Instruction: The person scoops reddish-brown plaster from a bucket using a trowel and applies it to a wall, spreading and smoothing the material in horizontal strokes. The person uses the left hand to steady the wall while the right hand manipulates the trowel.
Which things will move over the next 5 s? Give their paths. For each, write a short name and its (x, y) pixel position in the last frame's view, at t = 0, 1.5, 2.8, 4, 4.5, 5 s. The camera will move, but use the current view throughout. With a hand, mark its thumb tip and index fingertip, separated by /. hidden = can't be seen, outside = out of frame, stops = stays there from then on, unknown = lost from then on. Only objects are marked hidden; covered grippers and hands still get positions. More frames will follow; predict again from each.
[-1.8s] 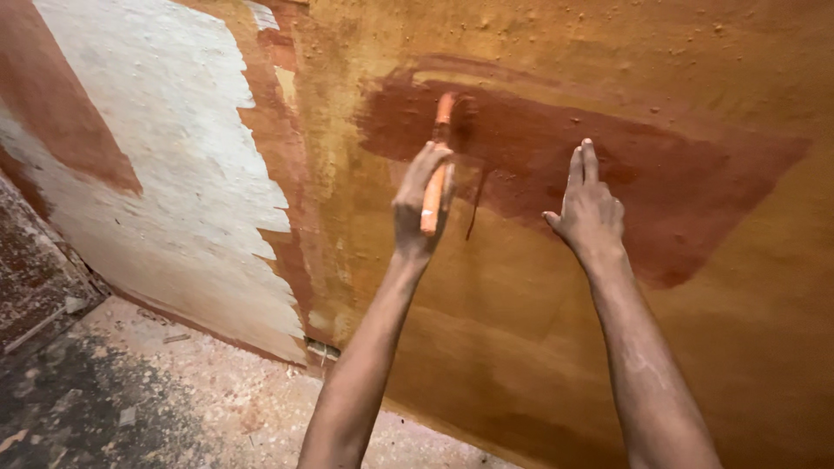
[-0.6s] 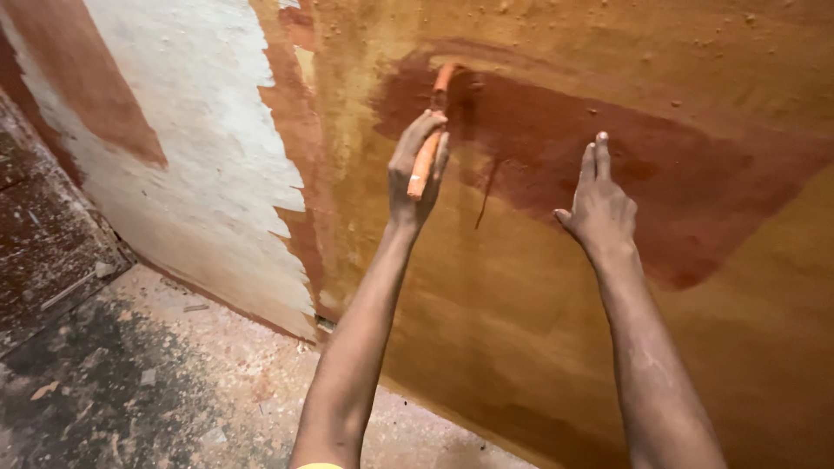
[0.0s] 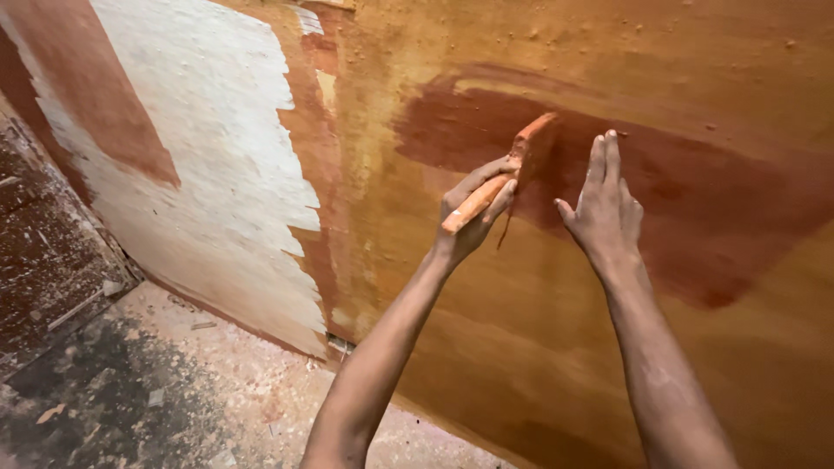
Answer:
orange paintbrush: (508, 169) (397, 132) (367, 116) (325, 123) (345, 137) (427, 170)
left hand: (510, 185)/(509, 166) (403, 151)/(400, 137) (373, 132)/(368, 113) (322, 139)/(318, 114) (357, 164)/(339, 117) (378, 176)/(361, 90)
right hand: (559, 207)/(603, 139) (478, 184)/(504, 123) (468, 187)/(501, 125) (289, 159)/(350, 123) (341, 154)/(349, 133) (415, 182)/(430, 170)

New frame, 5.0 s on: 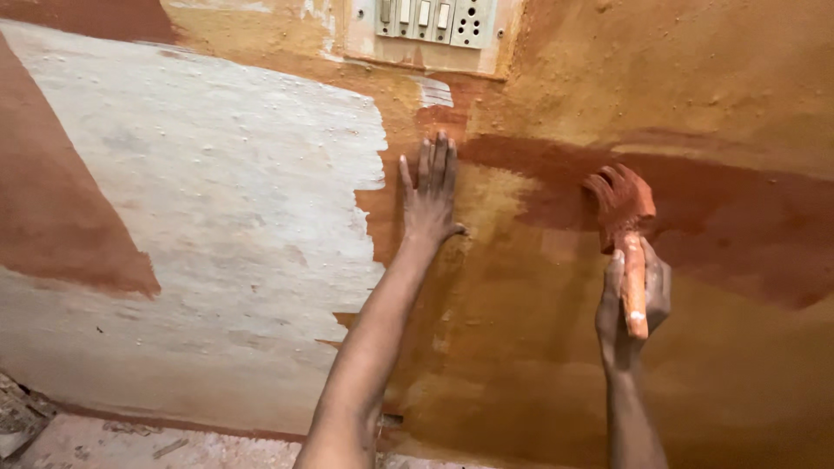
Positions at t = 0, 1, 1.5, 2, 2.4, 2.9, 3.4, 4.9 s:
orange paintbrush: (629, 241) (562, 239) (536, 240) (515, 250) (577, 255) (498, 256) (558, 258) (483, 276)
left hand: (465, 235)/(448, 146) (465, 238)/(451, 152) (465, 238)/(453, 153) (457, 236)/(454, 152) (455, 240)/(451, 155) (453, 240)/(450, 155) (451, 240)/(448, 154) (439, 226)/(450, 150)
right hand: (616, 256)/(629, 240) (556, 254)/(572, 239) (527, 254)/(547, 237) (508, 262)/(517, 241) (566, 264)/(577, 254) (491, 264)/(499, 248) (552, 271)/(560, 255) (479, 287)/(484, 270)

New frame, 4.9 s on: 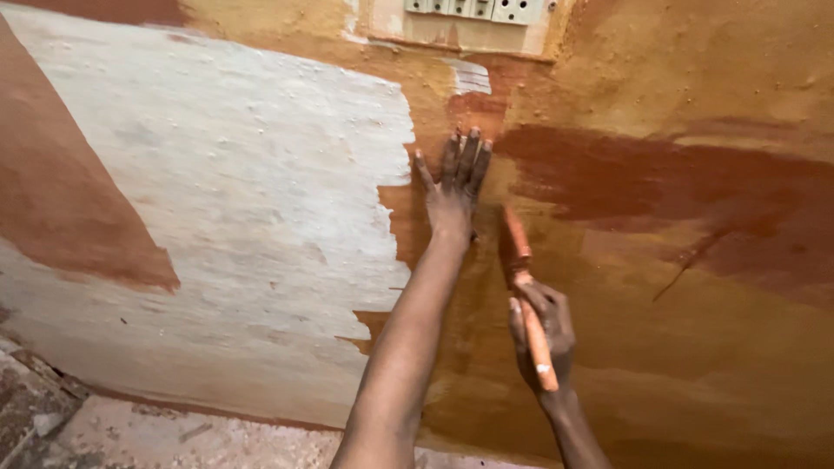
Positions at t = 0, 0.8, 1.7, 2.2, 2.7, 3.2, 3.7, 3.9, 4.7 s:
orange paintbrush: (524, 289) (610, 284) (698, 293) (549, 271) (655, 277) (629, 273) (625, 260) (718, 269) (599, 248)
left hand: (469, 227)/(486, 145) (472, 232)/(494, 150) (463, 213)/(494, 143) (474, 236)/(492, 147) (478, 243)/(494, 148) (477, 245)/(493, 149) (463, 224)/(488, 152) (464, 214)/(495, 142) (468, 217)/(485, 136)
right hand: (518, 301)/(525, 284) (592, 294)/(604, 282) (682, 298)/(697, 292) (540, 282)/(548, 266) (644, 290)/(653, 279) (618, 282)/(629, 269) (618, 276)/(629, 259) (705, 281)/(719, 271) (589, 261)/(602, 244)

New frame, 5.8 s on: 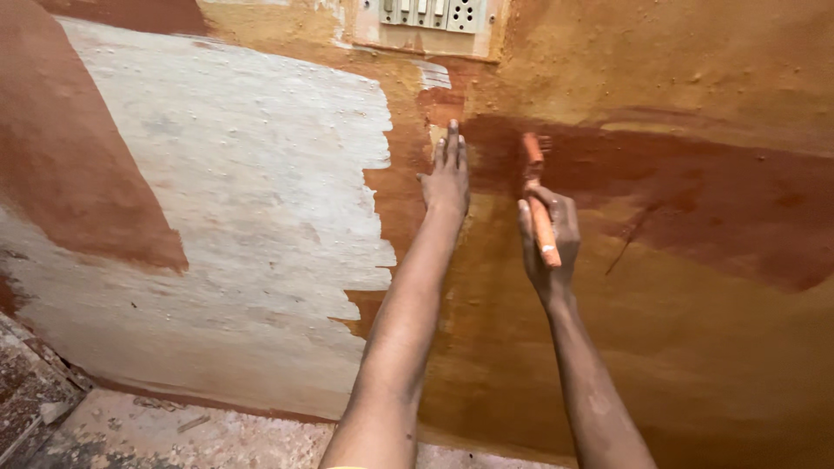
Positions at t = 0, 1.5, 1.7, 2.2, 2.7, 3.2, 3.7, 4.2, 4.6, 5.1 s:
orange paintbrush: (536, 195) (546, 193) (622, 210) (538, 207) (619, 216) (626, 237) (664, 239) (668, 254) (607, 255) (750, 275)
left hand: (454, 177)/(460, 134) (449, 181)/(462, 132) (451, 183)/(463, 133) (451, 183)/(459, 135) (450, 181)/(457, 135) (447, 178)/(457, 134) (507, 231)/(539, 197) (522, 248)/(549, 212) (523, 251)/(543, 215) (523, 246)/(546, 209)
right hand: (526, 204)/(536, 189) (546, 203)/(554, 190) (613, 216)/(626, 207) (528, 217)/(538, 204) (613, 227)/(623, 215) (615, 245)/(626, 233) (658, 251)/(668, 238) (651, 262)/(666, 253) (611, 265)/(616, 251) (734, 277)/(746, 270)

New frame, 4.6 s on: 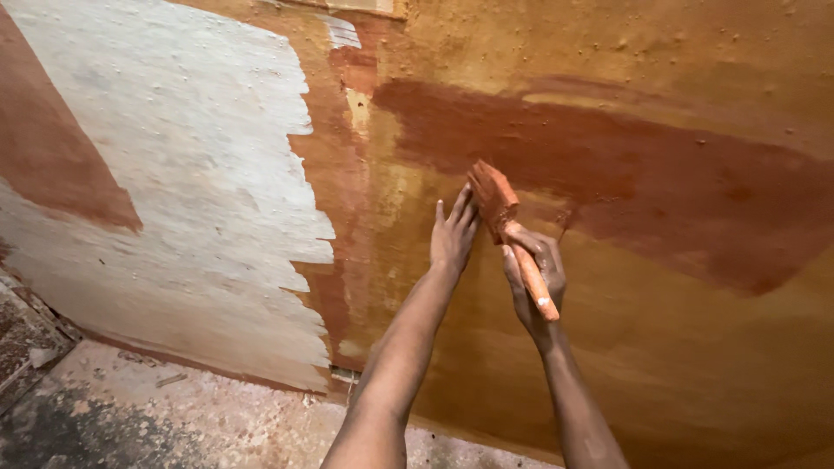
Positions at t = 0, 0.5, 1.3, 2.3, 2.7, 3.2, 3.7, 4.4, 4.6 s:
orange paintbrush: (511, 237) (671, 271) (543, 222) (451, 214) (354, 182) (287, 165) (284, 159) (361, 182) (358, 180)
left hand: (462, 235)/(485, 198) (464, 229)/(488, 192) (467, 231)/(487, 199) (429, 231)/(415, 178) (356, 206)/(341, 170) (292, 174)/(288, 151) (289, 169)/(286, 149) (359, 198)/(361, 167) (364, 190)/(359, 171)
right hand: (514, 248)/(521, 233) (654, 272)/(668, 266) (538, 234)/(546, 222) (436, 219)/(449, 208) (335, 190)/(350, 174) (319, 211)/(345, 179) (422, 193)/(417, 139) (436, 185)/(431, 144) (436, 182)/(434, 142)

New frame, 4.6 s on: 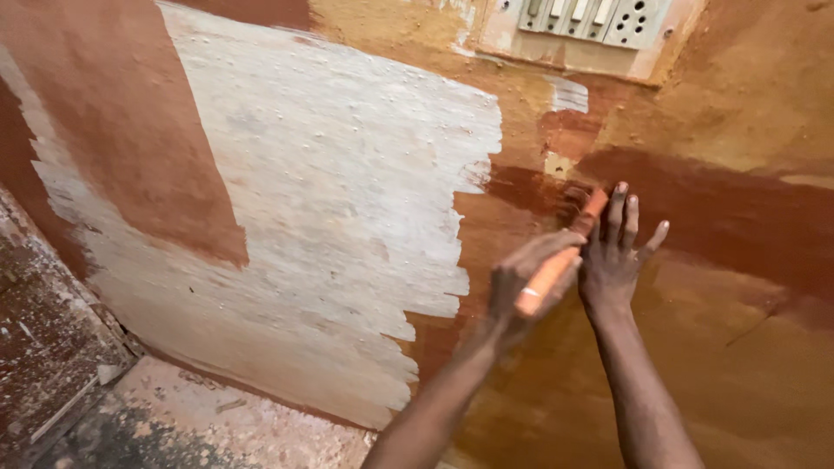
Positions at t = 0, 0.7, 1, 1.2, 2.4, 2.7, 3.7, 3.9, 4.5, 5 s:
orange paintbrush: (567, 248) (477, 235) (537, 235) (509, 223) (444, 230) (517, 231) (514, 227) (548, 234) (524, 208) (593, 225)
left hand: (572, 260)/(572, 238) (488, 241)/(486, 218) (544, 250)/(543, 231) (519, 230)/(518, 210) (449, 239)/(447, 214) (521, 245)/(522, 220) (517, 242)/(518, 216) (555, 243)/(555, 221) (527, 221)/(531, 194) (603, 234)/(597, 212)
right hand: (592, 234)/(604, 194) (584, 248)/(599, 196) (582, 246)/(601, 196) (592, 240)/(597, 195) (599, 241)/(599, 191) (591, 231)/(602, 192) (586, 239)/(597, 188) (582, 251)/(594, 187) (642, 252)/(680, 195) (643, 254)/(681, 197)

